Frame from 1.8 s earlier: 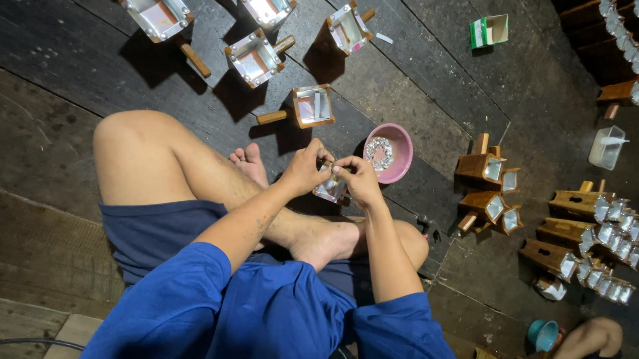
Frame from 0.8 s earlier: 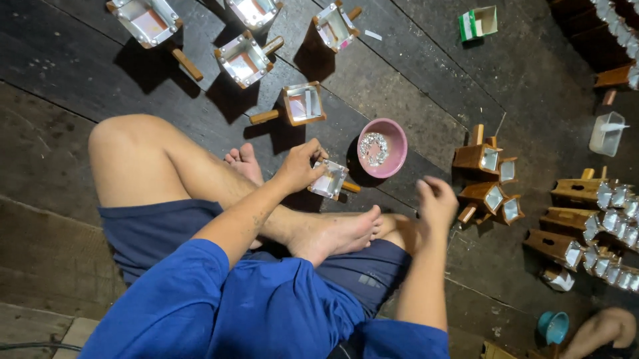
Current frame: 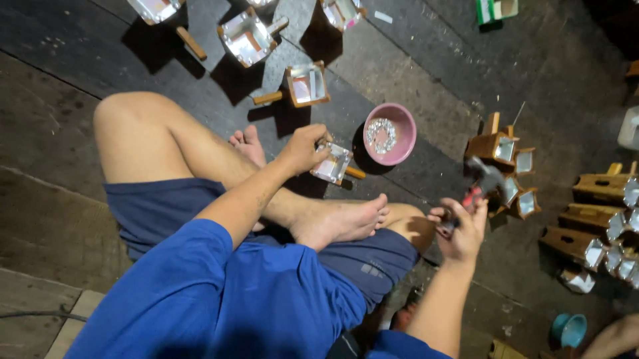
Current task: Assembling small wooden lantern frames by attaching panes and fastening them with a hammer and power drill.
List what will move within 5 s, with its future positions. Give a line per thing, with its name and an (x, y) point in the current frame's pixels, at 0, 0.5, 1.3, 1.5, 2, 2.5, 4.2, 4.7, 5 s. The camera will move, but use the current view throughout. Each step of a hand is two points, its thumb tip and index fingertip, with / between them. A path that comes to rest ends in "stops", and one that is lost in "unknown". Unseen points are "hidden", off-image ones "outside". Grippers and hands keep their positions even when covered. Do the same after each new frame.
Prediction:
wooden lantern frame with metal-trimmed rim: (332, 164) (329, 160) (329, 158) (330, 153) (328, 157) (332, 153) outside outside outside
claw hammer with red handle: (479, 185) (350, 155) (349, 156) (359, 154) (341, 157) (479, 193) (426, 209) stops
left hand: (327, 151)/(321, 145) (326, 147)/(320, 141) (324, 145)/(313, 141) (324, 146)/(312, 138) (324, 148)/(314, 140) (323, 145)/(320, 133) outside outside outside
right hand: (452, 202)/(470, 195) (338, 183)/(355, 153) (338, 183)/(354, 158) (340, 184)/(356, 157) (339, 182)/(353, 157) (454, 198)/(481, 194) unknown

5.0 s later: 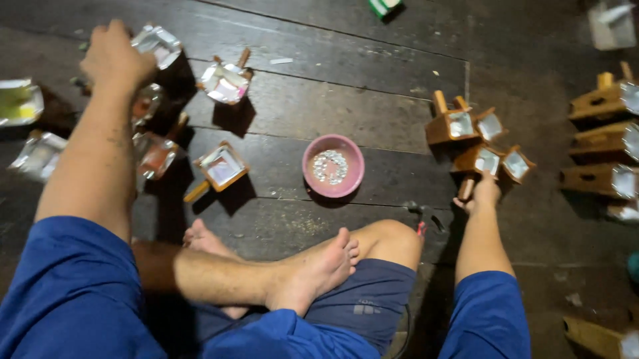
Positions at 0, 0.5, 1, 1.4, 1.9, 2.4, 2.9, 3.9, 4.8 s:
wooden lantern frame with metal-trimmed rim: (157, 48) (141, 68) (141, 68) (141, 68) (141, 68) (141, 68) (141, 68) hidden hidden
wooden lantern frame with bare rim: (479, 161) (433, 169) (273, 202) (268, 213) (266, 220) (269, 224) (270, 229) (271, 235) (271, 236)
left hand: (144, 55)/(124, 38) (232, 169)/(217, 144) (253, 226)/(242, 191) (249, 228)/(245, 199) (252, 231)/(250, 204) (249, 230)/(249, 206) (250, 233)/(249, 211) (263, 223)/(262, 202) (269, 225)/(267, 204)
right hand: (486, 168)/(477, 174) (438, 183)/(423, 179) (273, 217)/(289, 209) (277, 230)/(286, 219) (272, 225)/(266, 218) (282, 220)/(279, 217) (281, 216)/(280, 212) (280, 221)/(272, 217) (275, 228)/(275, 219)

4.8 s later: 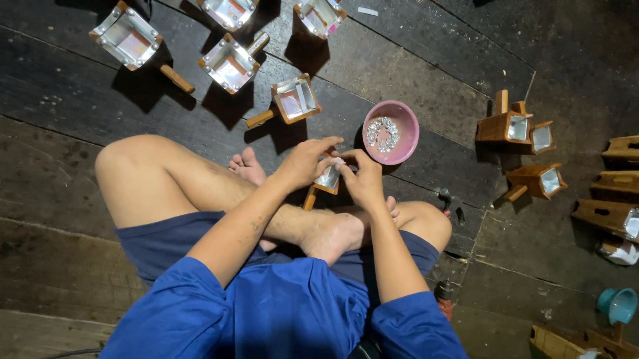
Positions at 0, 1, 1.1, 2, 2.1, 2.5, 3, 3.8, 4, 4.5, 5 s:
red corded power drill: (444, 306) (441, 320) (441, 318) (529, 295) (523, 289) (507, 273) (508, 262) (408, 184) (398, 180) (396, 178) (388, 177)
right hand: (337, 168)/(340, 161) (440, 311)/(432, 308) (449, 333)/(435, 321) (529, 330)/(524, 301) (523, 324)/(517, 295) (507, 309)/(519, 282) (505, 303)/(534, 277) (438, 228)/(464, 178) (429, 223)/(450, 173) (427, 219)/(448, 170) (420, 215)/(438, 167)

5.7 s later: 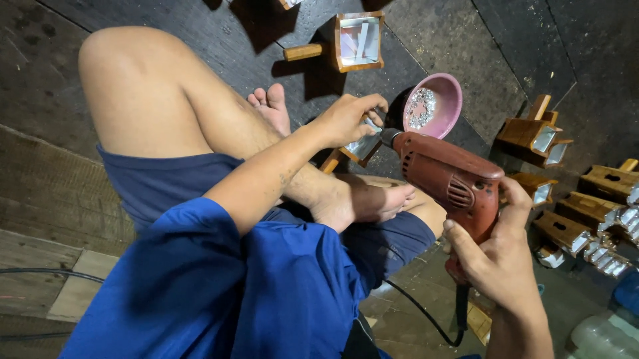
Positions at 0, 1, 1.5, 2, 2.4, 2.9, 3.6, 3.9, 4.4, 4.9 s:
red corded power drill: (451, 179) (580, 182) (562, 183) (530, 179) (518, 172) (508, 178) (486, 188) hidden (476, 315) (398, 332)
small silver metal strip: (372, 126) (375, 130) hidden hidden hidden hidden hidden (381, 135) stops
left hand: (369, 132)/(383, 114) (367, 134)/(374, 112) (362, 131)/(375, 106) (359, 130)/(375, 108) (359, 131)/(376, 109) (361, 131)/(376, 110) (359, 126)/(376, 113) (371, 137)/(376, 116) (370, 136)/(371, 117) (370, 138)/(366, 123)
right hand: (452, 228)/(494, 179) (476, 237)/(524, 191) (463, 230)/(508, 186) (458, 227)/(504, 184) (457, 224)/(503, 182) (454, 223)/(500, 180) (445, 219)/(488, 178) (490, 266)/(545, 225) (440, 312)/(438, 292) (412, 310)/(417, 319)

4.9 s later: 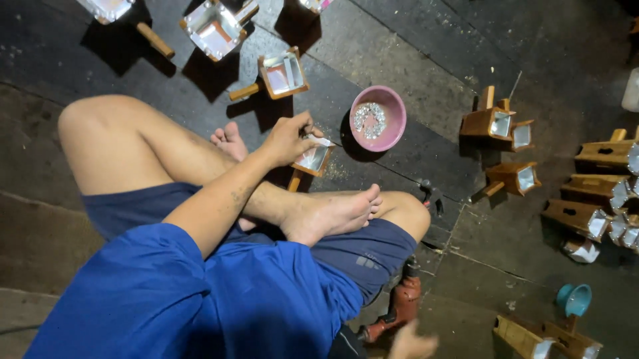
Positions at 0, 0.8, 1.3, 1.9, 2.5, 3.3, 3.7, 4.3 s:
small silver metal strip: (321, 142) (319, 135) (319, 134) (319, 133) (314, 133) stops
small silver nail: hidden hidden hidden (360, 127) (326, 135) stops
right hand: (416, 317)/(424, 326) (366, 123)/(365, 119) (373, 123)/(375, 119) (365, 129)/(370, 121) (328, 139)/(334, 129) (327, 136)/(331, 114) (327, 137)/(325, 120) (328, 137)/(327, 119)

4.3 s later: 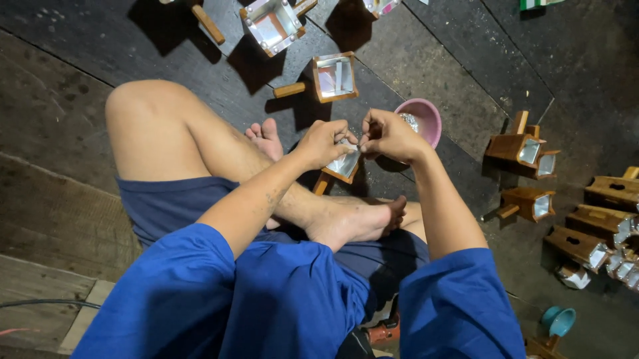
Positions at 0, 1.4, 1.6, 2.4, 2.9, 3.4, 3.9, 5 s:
claw hammer with red handle: hidden hidden hidden (516, 220) (413, 181) (380, 165) (390, 163) (468, 219)
left hand: (350, 153)/(332, 146) (350, 154)/(335, 145) (350, 152)/(345, 147) (347, 152)/(332, 143) (348, 151)/(331, 142) (346, 151)/(330, 142) (349, 147)/(333, 137) (345, 149)/(332, 145)
right hand: (363, 149)/(364, 131) (368, 148)/(373, 134) (448, 161)/(456, 156) (478, 232)/(498, 228) (389, 201)/(415, 183) (366, 188)/(378, 169) (374, 186)/(380, 174) (459, 227)/(466, 223)

